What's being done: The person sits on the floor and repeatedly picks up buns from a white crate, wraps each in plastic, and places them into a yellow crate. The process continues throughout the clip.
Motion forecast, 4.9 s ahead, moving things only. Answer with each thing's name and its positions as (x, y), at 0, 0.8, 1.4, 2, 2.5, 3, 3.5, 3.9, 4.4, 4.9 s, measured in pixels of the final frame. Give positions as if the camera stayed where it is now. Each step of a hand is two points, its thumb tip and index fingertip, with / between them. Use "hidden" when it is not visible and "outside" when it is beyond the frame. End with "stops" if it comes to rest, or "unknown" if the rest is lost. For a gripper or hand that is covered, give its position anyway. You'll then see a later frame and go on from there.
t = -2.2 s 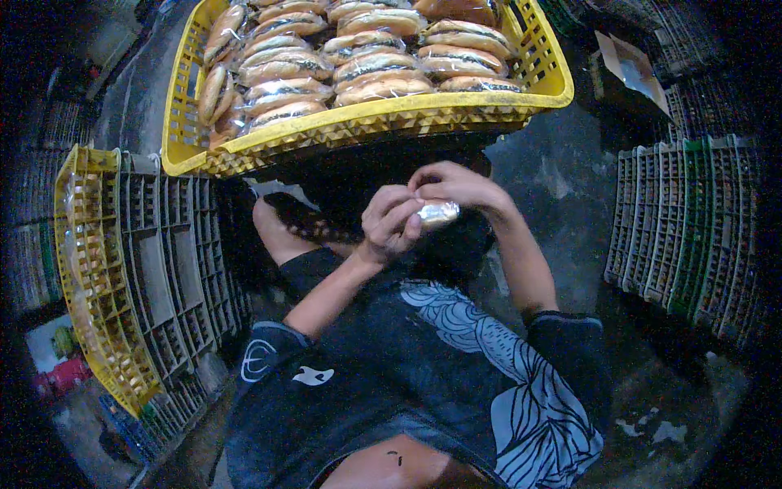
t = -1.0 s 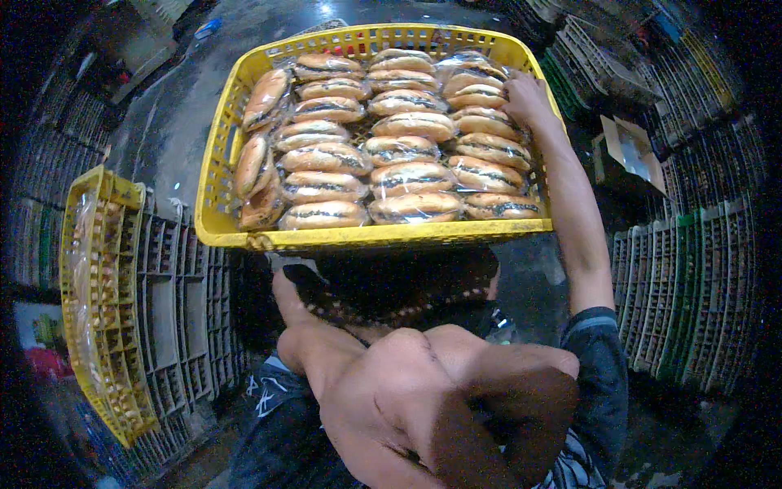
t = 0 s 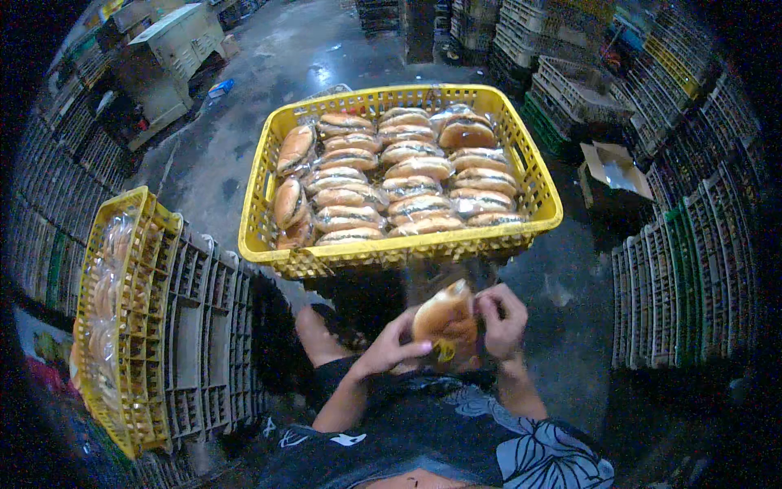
plastic-wrapped bun: (446, 324) (432, 343) (438, 363) (453, 364) (447, 342) (433, 325) (453, 320) (447, 313) (450, 281) (471, 144)
left hand: (433, 347)/(431, 305) (419, 306)/(416, 295) (444, 333)/(439, 327) (459, 345)/(456, 337) (442, 315)/(441, 313) (425, 304)/(425, 299) (454, 318)/(451, 306) (450, 304)/(446, 295) (447, 247)/(445, 240) (482, 126)/(483, 115)
right hand: (484, 297)/(479, 298) (445, 304)/(440, 300) (450, 335)/(448, 328) (512, 332)/(521, 326) (515, 339)/(519, 336) (519, 340)/(521, 342) (456, 299)/(456, 297) (473, 282)/(466, 277) (477, 282)/(486, 247) (533, 298)/(541, 292)

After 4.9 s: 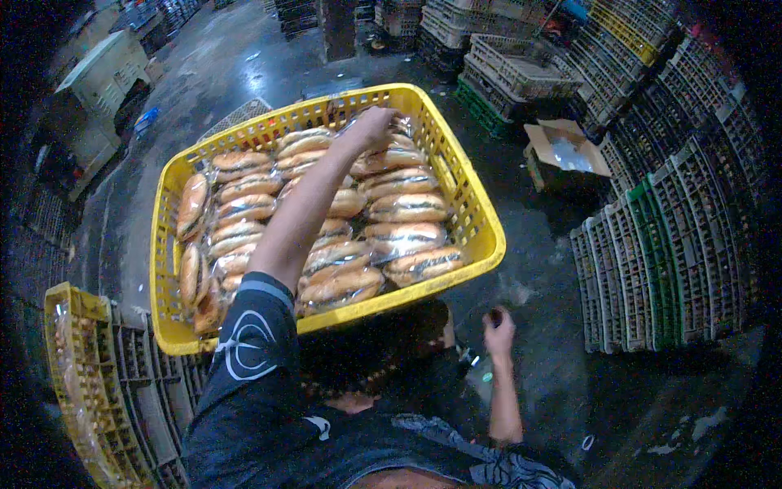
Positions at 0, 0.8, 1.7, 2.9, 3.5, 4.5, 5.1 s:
plastic-wrapped bun: (385, 137) (429, 208) (363, 410) (383, 433) (389, 404) (360, 358) (383, 144)
left hand: (401, 135)/(401, 121) (394, 225)/(396, 207) (348, 425)/(352, 388) (376, 412)/(375, 411) (381, 384)/(380, 381) (348, 358)/(345, 347) (379, 168)/(374, 148)
right hand: (486, 317)/(494, 308) (475, 317)/(472, 312) (380, 378)/(360, 379) (388, 416)/(381, 407) (470, 351)/(481, 350) (370, 347)/(362, 332) (370, 93)/(372, 88)

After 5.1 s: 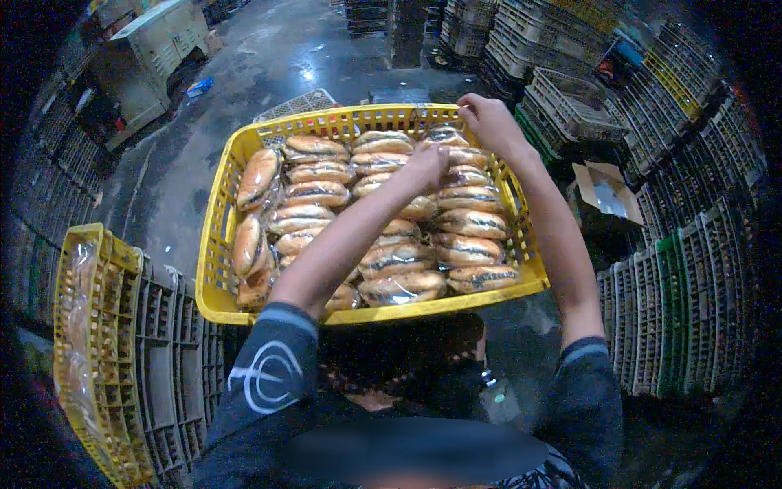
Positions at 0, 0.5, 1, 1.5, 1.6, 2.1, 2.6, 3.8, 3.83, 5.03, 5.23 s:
plastic-wrapped bun: (442, 137) (442, 137) (443, 135) (426, 170) (362, 307) (414, 402) (393, 417) (415, 439) (422, 437) (415, 407) (418, 400)
left hand: (453, 180)/(450, 160) (441, 207)/(439, 206) (413, 425)/(426, 411) (384, 339)/(377, 284) (385, 336)/(363, 280) (397, 407)/(389, 361) (398, 408)/(395, 376) (414, 431)/(415, 425) (419, 431)/(420, 424) (416, 413)/(405, 397) (404, 401)/(398, 389)
right hand: (464, 109)/(464, 104) (473, 102)/(478, 93) (462, 127)/(462, 121) (474, 182)/(476, 176) (418, 349)/(412, 327) (463, 366)/(460, 370) (415, 378)/(407, 372) (427, 436)/(425, 430) (430, 431)/(429, 426) (411, 388)/(406, 378) (404, 379)/(399, 375)

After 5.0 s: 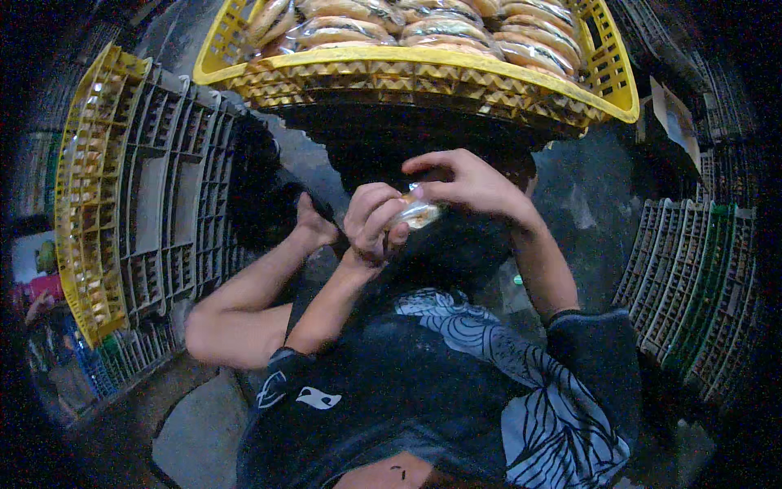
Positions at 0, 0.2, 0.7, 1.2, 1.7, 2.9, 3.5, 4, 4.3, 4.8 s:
yellow plastic crate of buns: (415, 43) (415, 43) (415, 43) (449, 5) (497, 22) (578, 253) (586, 233) stops
plastic-wrapped bun: hidden hidden hidden hidden hidden (277, 55) (277, 55) (244, 64) (328, 156) (360, 199)
left hand: (416, 225)/(406, 201) (403, 203)/(399, 191) outside (267, 98)/(251, 83) (362, 44)/(386, 48) (581, 204)/(573, 203) (293, 61)/(256, 61) (247, 82)/(251, 78) (333, 180)/(321, 129) (352, 191)/(374, 153)
right hand: (418, 192)/(414, 183) (414, 191)/(408, 189) (574, 202)/(569, 181) (621, 97)/(618, 78) (649, 205)/(655, 173) (543, 362)/(550, 354) (485, 102)/(508, 85) (436, 70)/(437, 64) (379, 147)/(378, 143) (395, 160)/(384, 167)

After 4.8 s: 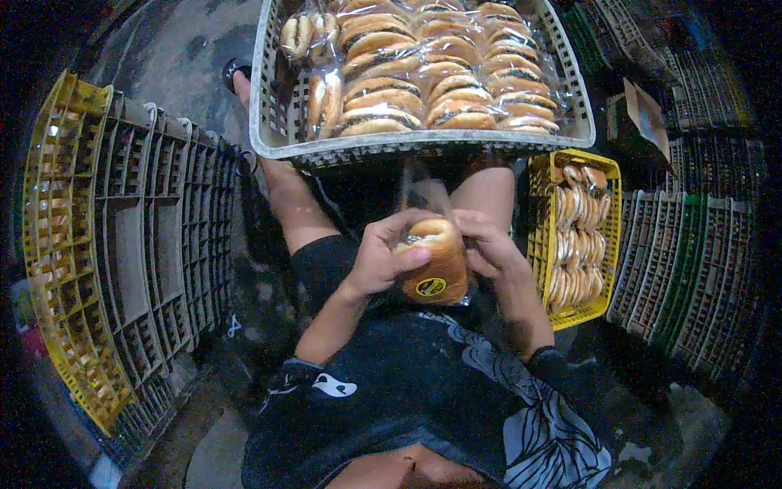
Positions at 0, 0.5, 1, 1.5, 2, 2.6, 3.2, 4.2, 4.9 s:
plastic-wrapped bun: (431, 262) (421, 264) (422, 285) (444, 275) (439, 244) (437, 239) (434, 245) (371, 56) (317, 106)
plastic-wrapped bun: (324, 105) (324, 105) (324, 105) (324, 105) (324, 105) (324, 105) (324, 105) (287, 79) (429, 246)
left hand: (421, 254)/(426, 205) (417, 227)/(416, 224) (408, 258)/(405, 250) (438, 257)/(440, 251) (414, 214)/(419, 211) (410, 207)/(419, 209) (440, 247)/(435, 226) (278, 88)/(247, 67) (404, 252)/(397, 204)
right hand: (456, 216)/(444, 223) (432, 227)/(429, 219) (421, 257)/(417, 249) (449, 265)/(466, 242) (491, 218)/(512, 215) (503, 256)/(508, 260) (434, 225)/(429, 219) (361, 63)/(386, 48) (471, 220)/(462, 232)

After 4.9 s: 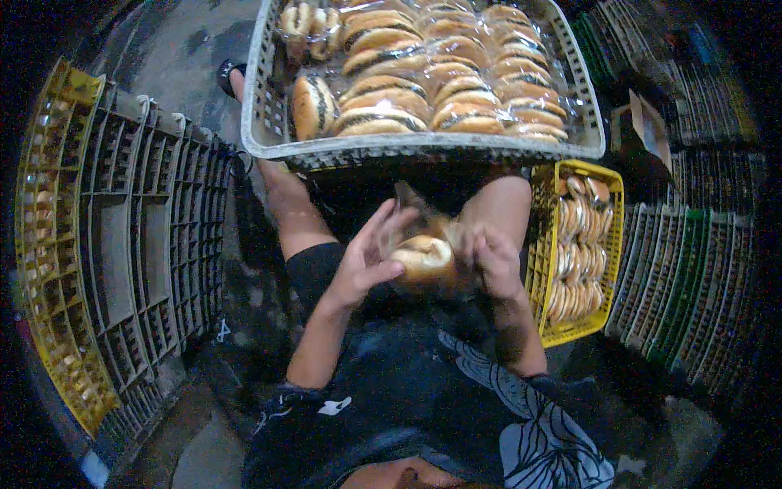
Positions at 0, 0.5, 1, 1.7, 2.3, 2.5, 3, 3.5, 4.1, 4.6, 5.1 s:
plastic-wrapped bun: (428, 259) (417, 289) (421, 305) (424, 305) (446, 280) (442, 270) (455, 275) (483, 189) (326, 103) (331, 98) (331, 98)
plastic-wrapped bun: (296, 23) (296, 23) (296, 23) (296, 23) (296, 23) (296, 23) (296, 23) (296, 23) (296, 23) (306, 34) (431, 264)
left hand: (401, 266)/(394, 213) (399, 249)/(402, 240) (403, 270)/(392, 247) (419, 283)/(421, 282) (425, 257)/(428, 252) (423, 248)/(424, 240) (451, 280)/(449, 256) (471, 201)/(463, 151) (286, 71)/(278, 48) (320, 70)/(274, 48) (427, 286)/(400, 222)
right hand: (474, 233)/(464, 246) (428, 252)/(424, 241) (421, 264)/(418, 254) (432, 303)/(441, 273) (509, 253)/(512, 261) (510, 268)/(512, 274) (440, 248)/(430, 238) (429, 248)/(484, 190) (343, 112)/(345, 75) (387, 74)/(372, 68) (482, 247)/(476, 243)

